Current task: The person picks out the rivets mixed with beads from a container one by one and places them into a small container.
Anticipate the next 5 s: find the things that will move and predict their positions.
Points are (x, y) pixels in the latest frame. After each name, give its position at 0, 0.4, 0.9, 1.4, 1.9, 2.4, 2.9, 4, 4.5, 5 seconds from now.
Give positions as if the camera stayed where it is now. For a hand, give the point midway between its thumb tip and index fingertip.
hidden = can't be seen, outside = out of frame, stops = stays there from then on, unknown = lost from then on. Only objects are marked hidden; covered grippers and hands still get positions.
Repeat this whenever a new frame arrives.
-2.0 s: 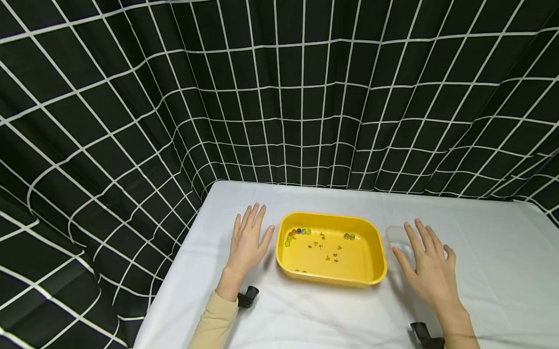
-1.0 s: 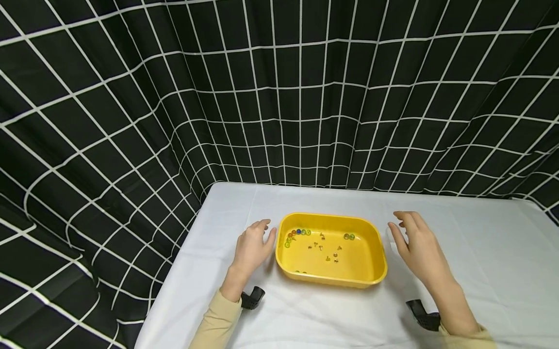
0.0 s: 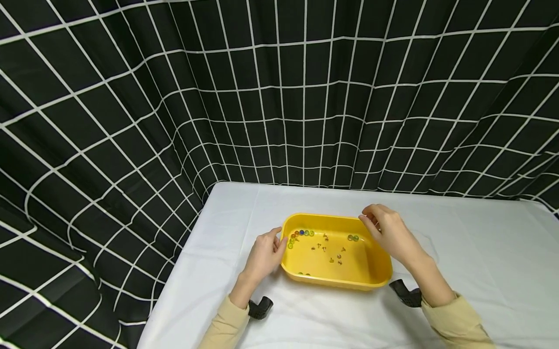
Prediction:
right hand: (367, 218) (359, 221) (356, 221) (353, 227) (350, 234) (349, 237) (348, 243) stops

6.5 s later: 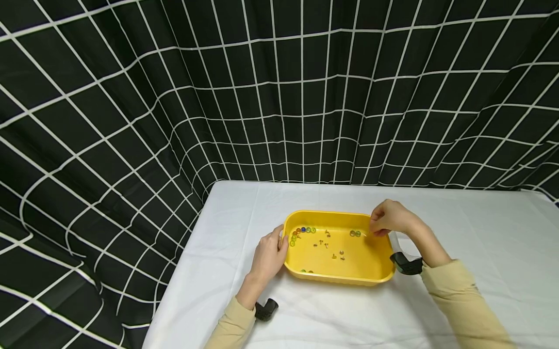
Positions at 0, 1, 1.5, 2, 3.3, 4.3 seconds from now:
right hand: (377, 231) (397, 231) (405, 233) (409, 235) stops

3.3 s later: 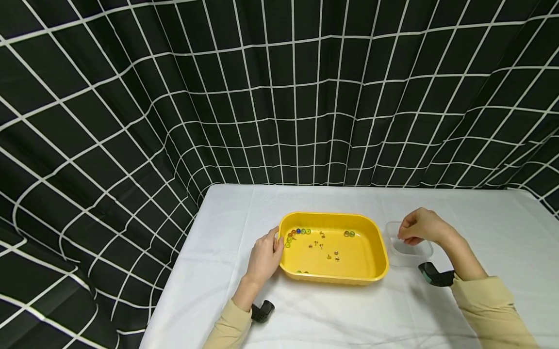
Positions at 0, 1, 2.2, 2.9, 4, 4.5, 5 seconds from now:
right hand: (406, 238) (403, 237) (385, 227) (371, 227) (351, 233) (346, 238) (342, 245)

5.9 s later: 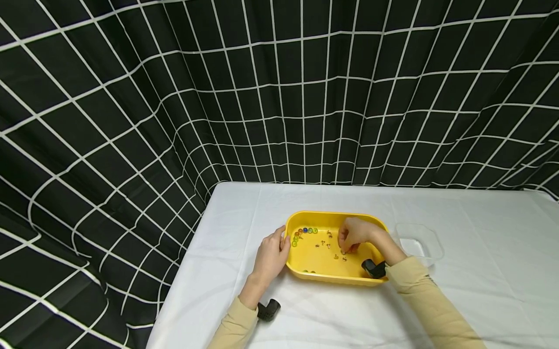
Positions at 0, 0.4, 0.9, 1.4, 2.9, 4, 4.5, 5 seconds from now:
right hand: (349, 249) (349, 251) (350, 252) (350, 252) (357, 245) (368, 237) (377, 236) (384, 235)

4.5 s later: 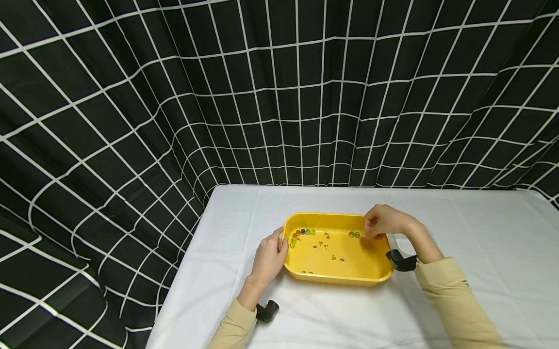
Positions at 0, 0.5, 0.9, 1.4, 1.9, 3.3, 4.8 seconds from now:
right hand: (373, 235) (380, 234) (385, 234) (390, 234) (394, 235) (410, 239) (402, 235)

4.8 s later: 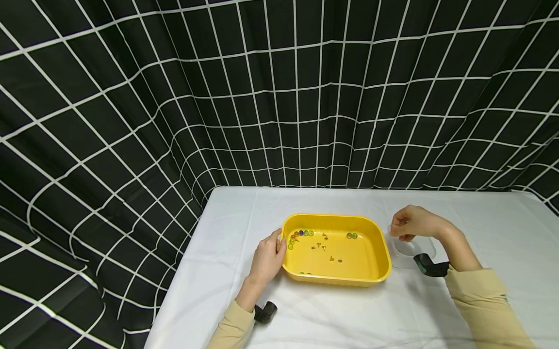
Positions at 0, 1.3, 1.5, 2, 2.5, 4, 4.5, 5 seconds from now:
right hand: (399, 235) (375, 234) (371, 235) (361, 240) (355, 242) (346, 254) (345, 258) (344, 262)

